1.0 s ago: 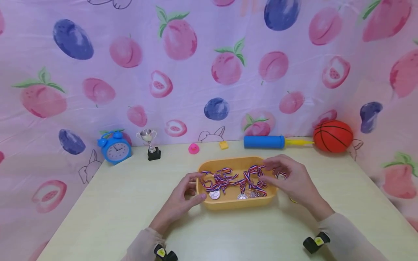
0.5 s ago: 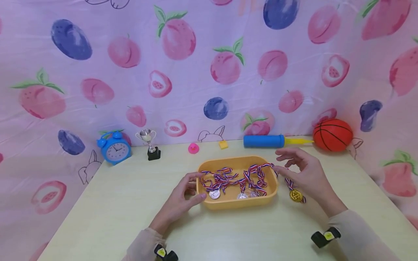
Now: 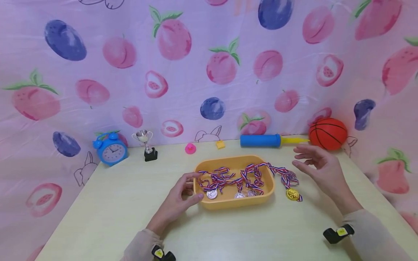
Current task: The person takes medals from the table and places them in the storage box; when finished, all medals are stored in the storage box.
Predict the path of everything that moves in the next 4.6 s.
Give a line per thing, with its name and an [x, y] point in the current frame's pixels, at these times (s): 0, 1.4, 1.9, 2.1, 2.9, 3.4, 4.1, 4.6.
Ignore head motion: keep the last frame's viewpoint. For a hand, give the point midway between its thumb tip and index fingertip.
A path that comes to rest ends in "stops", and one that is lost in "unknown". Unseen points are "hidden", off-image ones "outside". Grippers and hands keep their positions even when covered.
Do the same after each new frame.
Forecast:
silver medal with striped ribbon: [293, 182] [293, 179] [294, 173] [296, 168] [289, 151] [268, 137] [248, 137] [241, 179]
right hand: [288, 153] [283, 172] [284, 168] [284, 164] [278, 149] [261, 137] [242, 136] [241, 149]

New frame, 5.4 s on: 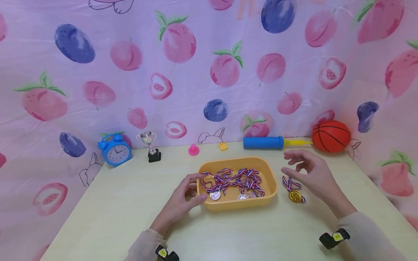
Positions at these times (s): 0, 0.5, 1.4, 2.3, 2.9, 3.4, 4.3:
gold medal with striped ribbon: [295, 196] [295, 196] [293, 197] [296, 188] [297, 171] [293, 147] [263, 129]
right hand: [277, 158] [285, 176] [283, 190] [287, 183] [287, 166] [285, 145] [258, 128]

